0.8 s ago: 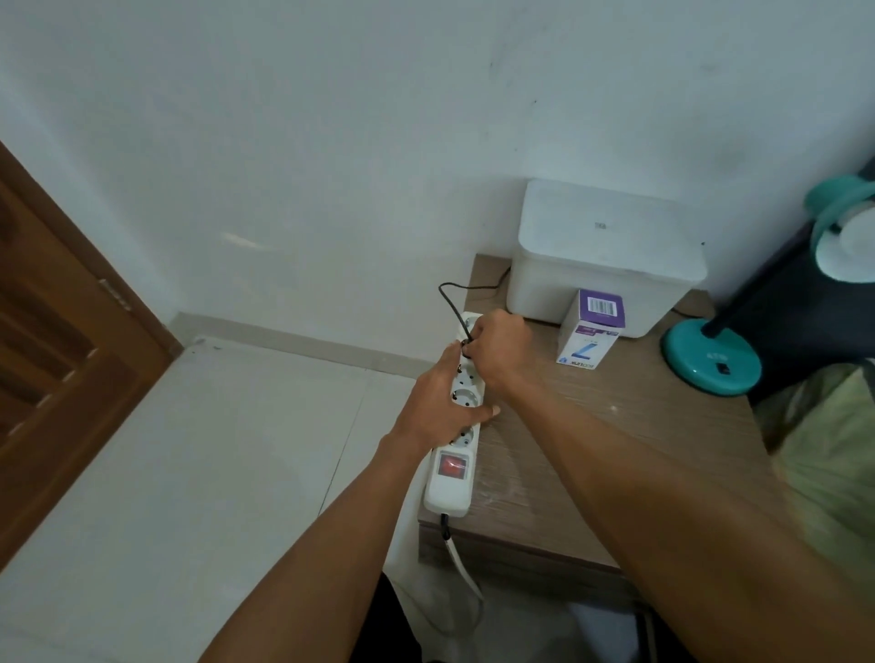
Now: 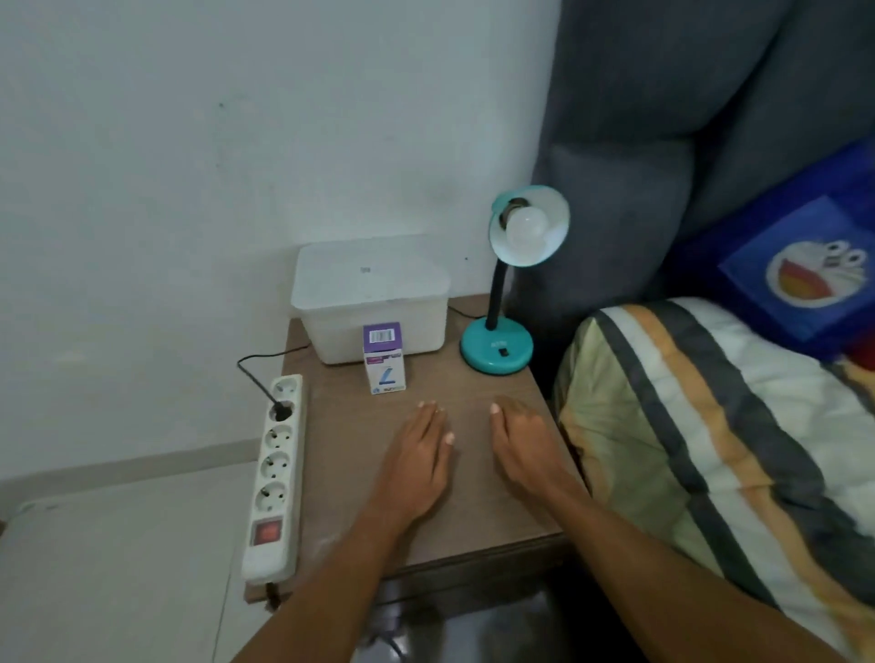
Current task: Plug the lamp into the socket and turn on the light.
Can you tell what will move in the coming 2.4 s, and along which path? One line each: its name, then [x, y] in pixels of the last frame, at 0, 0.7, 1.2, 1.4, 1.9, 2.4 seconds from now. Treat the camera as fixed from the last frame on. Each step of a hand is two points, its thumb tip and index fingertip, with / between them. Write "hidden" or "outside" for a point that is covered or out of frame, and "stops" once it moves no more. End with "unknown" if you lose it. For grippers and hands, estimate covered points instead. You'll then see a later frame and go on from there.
left hand: [450, 431]/[441, 399] [491, 374]/[479, 341] stops
right hand: [498, 405]/[492, 412] [505, 373]/[506, 350] stops

